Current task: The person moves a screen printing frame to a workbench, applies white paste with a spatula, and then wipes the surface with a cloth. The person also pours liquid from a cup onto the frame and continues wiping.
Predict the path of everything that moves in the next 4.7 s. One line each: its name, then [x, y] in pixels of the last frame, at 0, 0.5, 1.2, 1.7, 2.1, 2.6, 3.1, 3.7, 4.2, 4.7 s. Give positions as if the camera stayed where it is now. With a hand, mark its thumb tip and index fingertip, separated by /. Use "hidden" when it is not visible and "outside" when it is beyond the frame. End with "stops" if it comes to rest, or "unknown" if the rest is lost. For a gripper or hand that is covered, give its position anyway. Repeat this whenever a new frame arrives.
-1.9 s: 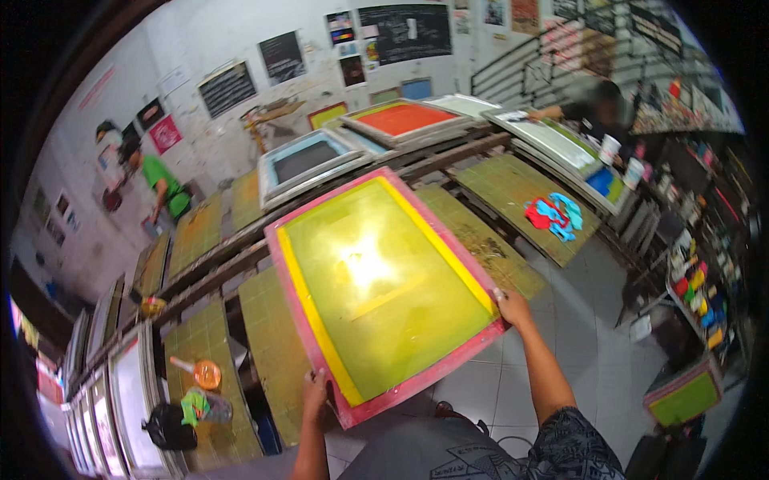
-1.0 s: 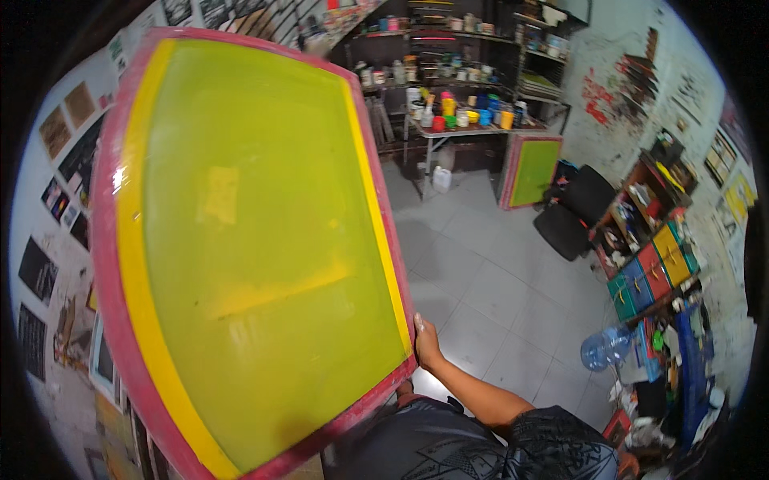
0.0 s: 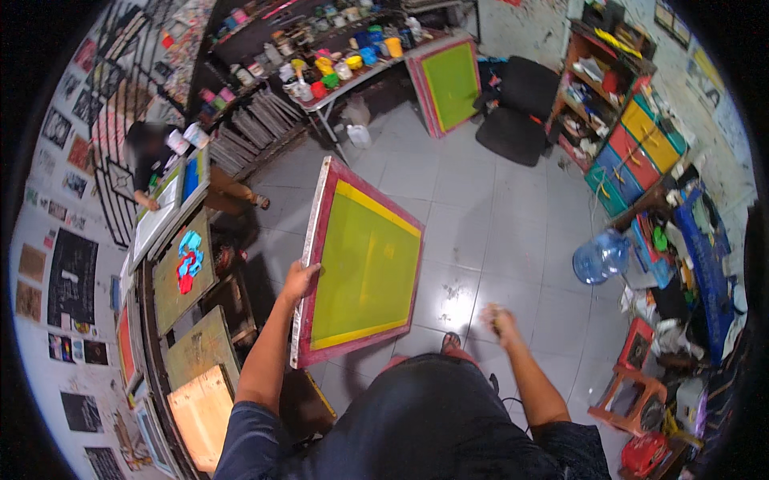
pink-edged screen frame with yellow-green mesh: [361, 266] [378, 245] [419, 152] [438, 126] [447, 115] [458, 110] [463, 100] [453, 110] stops
left hand: [319, 266]/[323, 261] [363, 217]/[362, 216] [423, 105]/[417, 106] [444, 75]/[438, 76] [449, 67]/[445, 67] [456, 68]/[451, 67] [457, 56]/[454, 52] [435, 91]/[428, 96] [457, 143]/[452, 156] [460, 218]/[459, 227]
right hand: [492, 307]/[487, 305] [548, 323]/[543, 326] [537, 255]/[538, 256] [582, 134]/[582, 141] [547, 128]/[548, 133] [530, 107]/[533, 114] [527, 101]/[530, 108] [545, 109]/[549, 114] [507, 87]/[510, 91] [458, 133]/[454, 134]

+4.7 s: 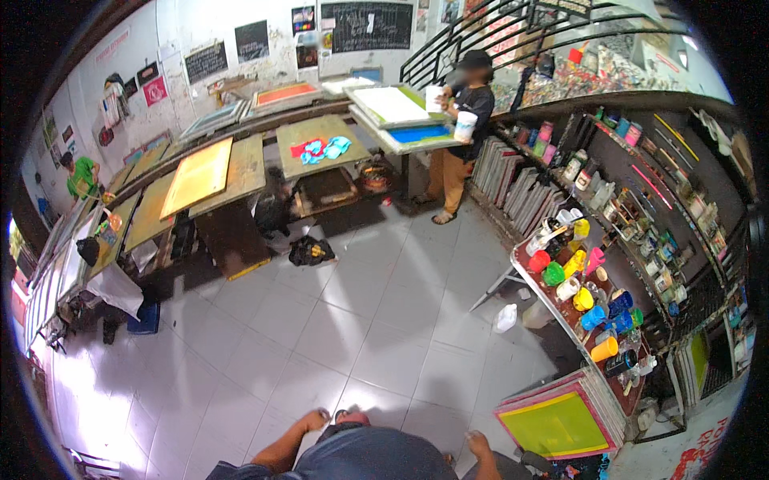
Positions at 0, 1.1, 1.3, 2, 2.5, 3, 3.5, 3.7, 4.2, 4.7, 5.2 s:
metal spatula with pale yellow handle: [652, 389] [652, 389] [652, 389] [652, 389] [652, 389] [647, 377] [648, 379] [634, 356] [558, 267] [462, 182] [440, 122]
left hand: [334, 421]/[331, 420] [314, 329]/[312, 335] [331, 299]/[327, 305] [385, 253]/[382, 258] [484, 299]/[478, 301] [552, 322]/[545, 324] [521, 305]/[512, 308] [482, 321]/[472, 326] [401, 303]/[393, 306] [386, 245]/[382, 246] [389, 160]/[384, 154]
right hand: [470, 441]/[473, 437] [435, 281]/[437, 285] [455, 302]/[459, 306] [490, 328]/[489, 335] [630, 390]/[631, 393] [645, 386]/[645, 389] [647, 374]/[650, 373] [647, 352]/[651, 352] [549, 278]/[547, 280] [467, 199]/[471, 193] [445, 130]/[448, 128]

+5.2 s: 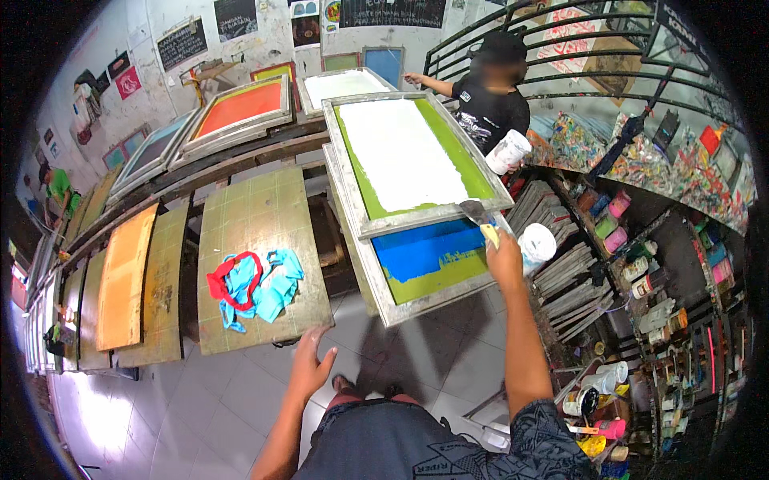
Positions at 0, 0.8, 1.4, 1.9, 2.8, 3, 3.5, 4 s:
metal spatula with pale yellow handle: [483, 223] [447, 165] [420, 120] [412, 110] [493, 203] [534, 173] [531, 156] [527, 161]
left hand: [335, 350]/[326, 327] [369, 241]/[365, 219] [367, 246]/[365, 229] [365, 249]/[364, 230] [372, 194]/[350, 185] stops
right hand: [490, 241]/[496, 233] [455, 171]/[457, 168] [424, 121]/[427, 119] [415, 115]/[420, 110] [479, 235]/[498, 225] [525, 201]/[540, 187] [536, 174]/[540, 160] [528, 174]/[531, 163]

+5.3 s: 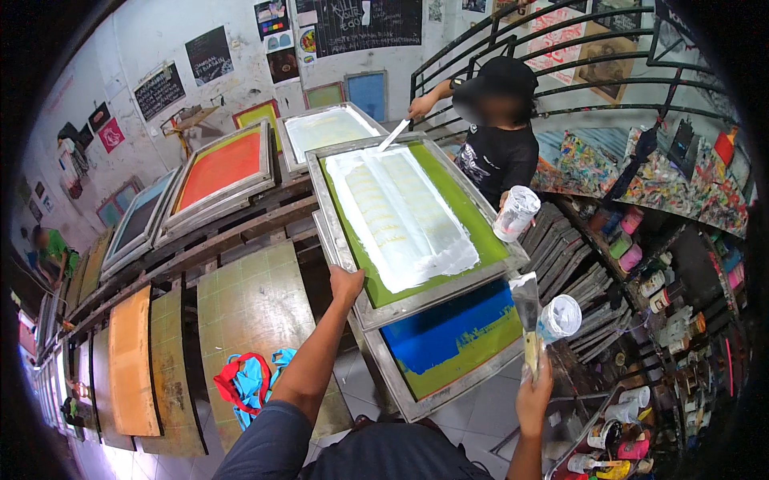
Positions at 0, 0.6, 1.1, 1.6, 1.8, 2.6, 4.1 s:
gray screen frame with green mesh and white paste: [406, 221] [399, 219] [380, 239] [342, 274] [294, 292] [187, 302] [160, 324]
metal spatula with pale yellow handle: [530, 326] [514, 334] [505, 331] [500, 333] [480, 353] [308, 315] [283, 390]
left hand: [359, 272]/[338, 269] [355, 277]/[346, 271] [333, 319]/[323, 309] [293, 394]/[275, 375] [249, 436]/[229, 416] [186, 465]/[170, 456] [86, 442]/[87, 432]
right hand: [528, 368]/[542, 345] [509, 373]/[520, 349] [506, 368]/[514, 343] [493, 374]/[506, 352] [471, 392]/[480, 368] [309, 343]/[313, 325] [290, 427]/[315, 408]

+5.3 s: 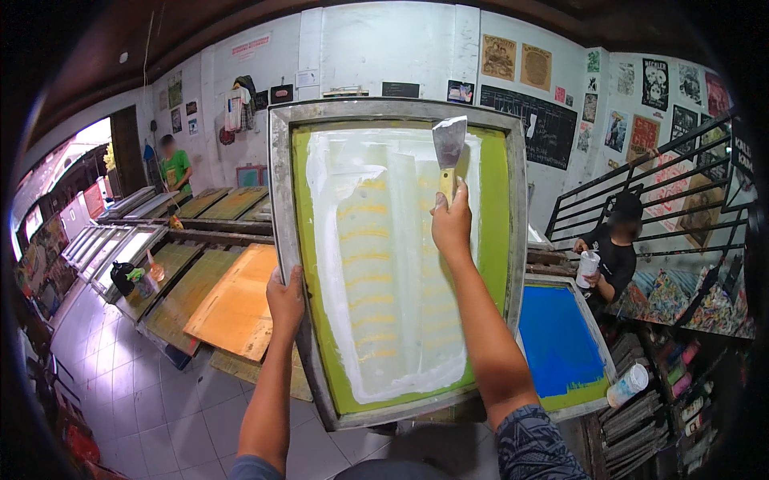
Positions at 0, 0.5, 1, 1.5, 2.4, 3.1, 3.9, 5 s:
gray screen frame with green mesh and white paste: [396, 264] [395, 262] [395, 265] [391, 265] [382, 275] [393, 265] [388, 272] [397, 262]
metal spatula with pale yellow handle: [448, 166] [428, 167] [397, 172] [368, 171] [449, 191] [470, 168] [375, 192] [507, 152]
left hand: [296, 266]/[296, 268] [294, 276]/[294, 275] [292, 286]/[289, 284] [287, 291]/[283, 292] [284, 290]/[281, 292] [289, 285]/[288, 285] [293, 289]/[291, 292] [284, 296]/[285, 293]
right hand: [439, 197]/[456, 183] [412, 201]/[437, 182] [378, 210]/[405, 188] [348, 213]/[378, 190] [438, 225]/[451, 204] [459, 191]/[478, 179] [383, 225]/[397, 202] [538, 165]/[527, 144]

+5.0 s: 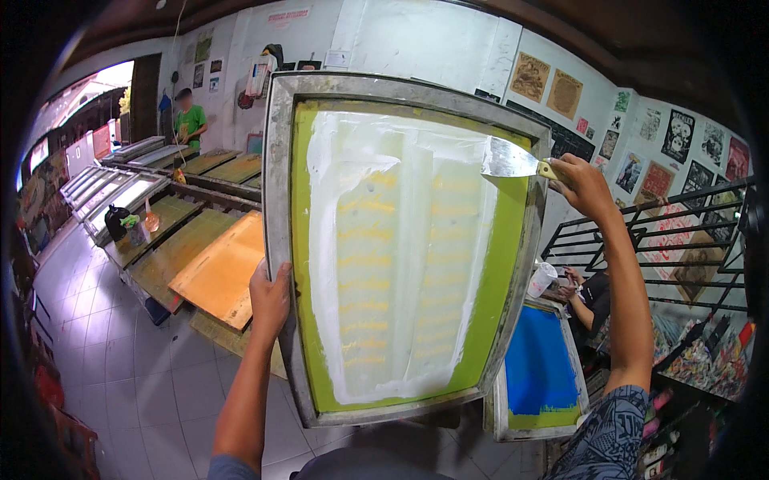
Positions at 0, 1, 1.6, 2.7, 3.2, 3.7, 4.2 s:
gray screen frame with green mesh and white paste: [405, 250] [384, 253] [391, 260] [373, 264] [389, 295] [393, 297] [379, 274]
metal spatula with pale yellow handle: [531, 166] [417, 135] [496, 170] [408, 248] [382, 422] [372, 415] [343, 354]
left hand: [286, 262]/[287, 259] [282, 273]/[277, 271] [284, 270]/[278, 271] [279, 264]/[277, 263] [308, 253]/[307, 257] [318, 248]/[313, 249] [301, 254]/[304, 252]
right hand: [558, 185]/[551, 163] [454, 151]/[446, 124] [521, 192]/[519, 165] [415, 288]/[431, 264] [385, 447]/[395, 433] [370, 437]/[381, 426] [335, 382]/[349, 368]

